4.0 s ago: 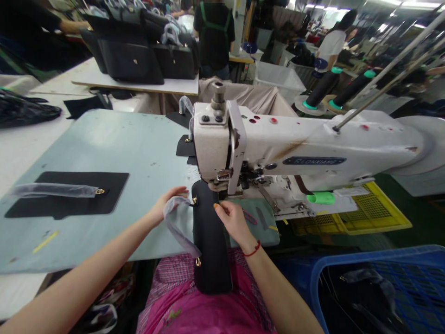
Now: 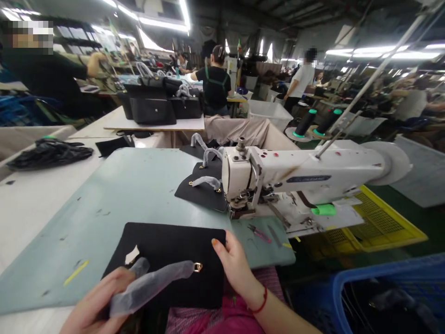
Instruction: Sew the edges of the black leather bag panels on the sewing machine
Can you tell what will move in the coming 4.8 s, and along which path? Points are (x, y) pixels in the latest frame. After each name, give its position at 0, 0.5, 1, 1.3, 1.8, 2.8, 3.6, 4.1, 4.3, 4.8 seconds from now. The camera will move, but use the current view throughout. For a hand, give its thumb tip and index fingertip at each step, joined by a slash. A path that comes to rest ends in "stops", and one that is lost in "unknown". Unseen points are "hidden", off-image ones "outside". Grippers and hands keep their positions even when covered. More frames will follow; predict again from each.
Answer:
black leather bag panel with plastic-wrapped handle: (167, 266) (203, 271) (188, 241) (188, 226) (214, 201) (215, 200) (215, 202) (214, 202) (212, 200) (211, 200)
right hand: (214, 238)/(211, 233) (227, 240)/(221, 233) (203, 263)/(194, 253) (223, 245)/(217, 258) (232, 216)/(224, 229) (231, 213)/(224, 224) (230, 214)/(224, 229) (230, 210)/(222, 223) (229, 210)/(220, 221) (227, 208)/(218, 220)

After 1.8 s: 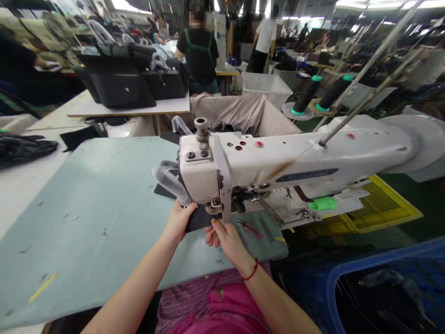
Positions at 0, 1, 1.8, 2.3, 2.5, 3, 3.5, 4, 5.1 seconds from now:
black leather bag panel with plastic-wrapped handle: (164, 187) (164, 187) (164, 187) (164, 187) (164, 187) (164, 187) (164, 187) (164, 187) (173, 179)
black leather bag panel with plastic-wrapped handle: (188, 204) (190, 201) (190, 203) (190, 203) (188, 201) (186, 200) (176, 204) (174, 234) (171, 238)
pink thread snips: (250, 228) (250, 228) (250, 228) (250, 228) (250, 228) (250, 228) (250, 228) (244, 230) (228, 233)
left hand: (199, 201)/(194, 194) (201, 200)/(200, 194) (200, 212)/(200, 212) (200, 209)/(199, 211) (199, 208)/(198, 210) (198, 210)/(197, 211) (200, 219)/(199, 213) (217, 229)/(218, 223) (189, 187)/(195, 175)
right hand: (214, 218)/(206, 232) (212, 214)/(206, 226) (211, 217)/(205, 233) (211, 212)/(203, 226) (210, 211)/(201, 224) (208, 209)/(198, 223) (210, 212)/(207, 228) (217, 214)/(223, 230) (227, 237)/(227, 234)

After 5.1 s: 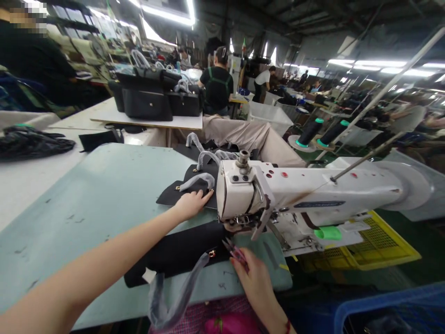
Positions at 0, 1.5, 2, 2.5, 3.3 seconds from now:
black leather bag panel with plastic-wrapped handle: (186, 191) (196, 179) stops
pink thread snips: (236, 253) (261, 257) stops
right hand: (235, 257)/(234, 254) (227, 241)/(227, 254) (228, 247)/(233, 263) (227, 237)/(233, 252) (229, 254)/(226, 268)

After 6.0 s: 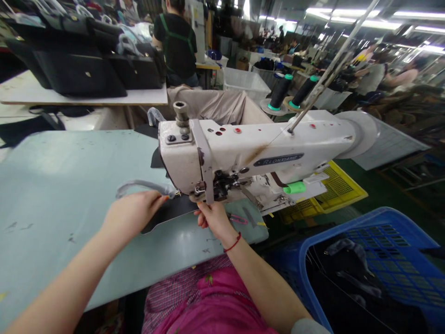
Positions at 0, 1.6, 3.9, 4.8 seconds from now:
black leather bag panel with plastic-wrapped handle: (167, 210) (155, 217) (203, 246) (201, 264)
left hand: (171, 205)/(164, 212) (195, 199)/(191, 212) (178, 209)/(179, 201) (195, 239)/(197, 226)
right hand: (197, 200)/(195, 215) (203, 216)/(201, 227) (199, 221)/(208, 229) (206, 243)/(206, 244)

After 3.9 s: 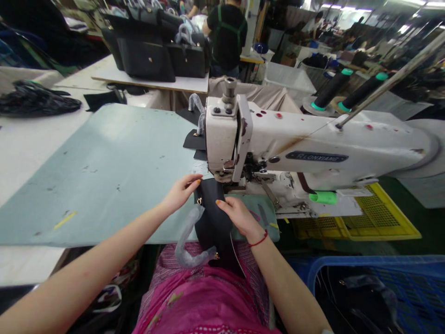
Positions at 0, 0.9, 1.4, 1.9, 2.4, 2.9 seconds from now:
black leather bag panel with plastic-wrapped handle: (216, 225) (210, 241) (210, 241) (210, 246) (212, 233) (211, 221)
left hand: (201, 187)/(202, 180) (210, 218)/(213, 207) unknown
right hand: (216, 202)/(223, 212) (219, 224)/(218, 225) (220, 221)/(221, 234) (219, 221)/(221, 231) (219, 209)/(220, 218) (218, 196)/(217, 204)

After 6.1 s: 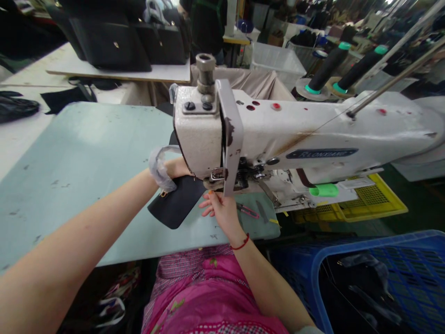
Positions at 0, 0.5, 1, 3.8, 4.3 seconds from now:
black leather bag panel with plastic-wrapped handle: (178, 197) (180, 196) hidden (199, 196) (200, 198)
right hand: (210, 189)/(202, 198) (212, 196)/(205, 202) (211, 198)/(205, 201) (222, 189)/(223, 195) (222, 189)/(225, 195)

